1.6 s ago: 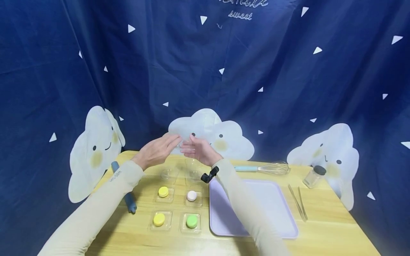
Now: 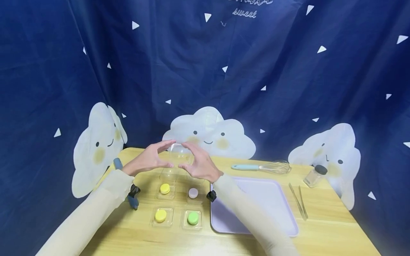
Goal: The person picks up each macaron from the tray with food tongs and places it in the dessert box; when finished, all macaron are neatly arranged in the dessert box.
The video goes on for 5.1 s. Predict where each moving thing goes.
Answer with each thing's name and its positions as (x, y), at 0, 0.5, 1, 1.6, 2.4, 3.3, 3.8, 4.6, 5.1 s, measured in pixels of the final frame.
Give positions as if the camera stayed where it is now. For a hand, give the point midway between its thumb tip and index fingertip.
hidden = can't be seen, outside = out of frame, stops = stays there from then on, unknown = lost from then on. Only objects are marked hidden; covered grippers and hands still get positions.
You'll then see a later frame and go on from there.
clear plastic dome lid: (177, 154) (172, 168) (168, 181) (166, 186) (166, 187) (164, 188) (167, 190) stops
left hand: (173, 154) (169, 169) (164, 181) (163, 188) (164, 191) (159, 188) (161, 165) (177, 133) (190, 142)
right hand: (178, 155) (172, 169) (170, 181) (169, 188) (170, 189) (168, 189) (169, 169) (194, 135) (203, 141)

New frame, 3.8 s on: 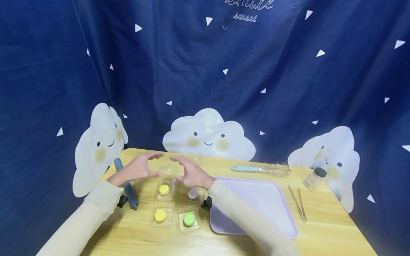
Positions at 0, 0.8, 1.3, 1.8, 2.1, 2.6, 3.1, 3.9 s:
clear plastic dome lid: (195, 161) (195, 161) (195, 161) (195, 161) (195, 161) (200, 160) (200, 160) (200, 149)
left hand: (161, 165) (178, 134) (190, 143) (194, 154) (194, 158) (193, 162) (195, 158) (192, 143)
right hand: (170, 170) (194, 137) (203, 142) (203, 153) (203, 157) (202, 158) (201, 156) (202, 149)

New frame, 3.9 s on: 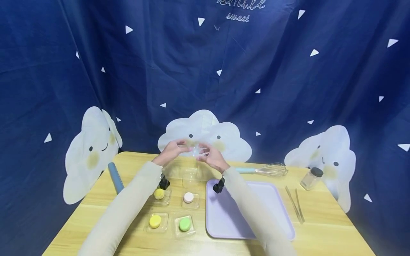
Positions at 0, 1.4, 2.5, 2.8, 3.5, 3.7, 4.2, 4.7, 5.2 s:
clear plastic dome lid: (195, 151) (190, 155) (193, 171) (193, 177) (191, 191) (191, 194) stops
left hand: (187, 145) (184, 158) (188, 172) (188, 177) (186, 193) (185, 195) (186, 197) stops
right hand: (197, 151) (192, 158) (194, 172) (194, 177) (193, 193) (193, 195) (193, 198) stops

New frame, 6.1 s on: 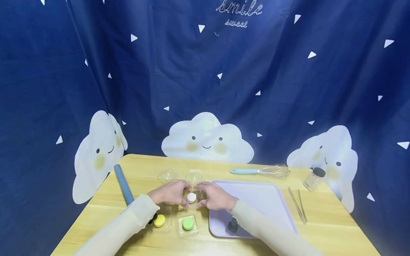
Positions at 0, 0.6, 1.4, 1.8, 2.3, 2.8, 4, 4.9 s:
clear plastic dome lid: (167, 175) (167, 175) (167, 175) (167, 175) (167, 175) (169, 173) (171, 172) (176, 152)
left hand: (189, 200) (189, 197) (174, 170) (160, 158) (159, 164) (164, 174) (167, 175) (166, 151)
right hand: (194, 198) (194, 197) (190, 174) (183, 159) (174, 158) (172, 168) (172, 172) (178, 153)

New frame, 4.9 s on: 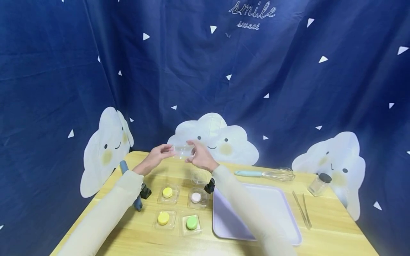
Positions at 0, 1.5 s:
left hand: (173, 149) (177, 160)
right hand: (184, 152) (185, 163)

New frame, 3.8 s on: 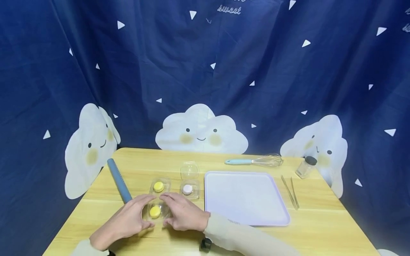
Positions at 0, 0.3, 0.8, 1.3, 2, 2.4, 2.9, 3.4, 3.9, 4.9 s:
left hand: (153, 212) (153, 212) (153, 214) (154, 215) (152, 210) (148, 175) (162, 139) (179, 147) (184, 167) (185, 169)
right hand: (160, 211) (159, 211) (159, 212) (158, 214) (158, 208) (160, 183) (180, 145) (196, 145) (197, 166) (192, 168)

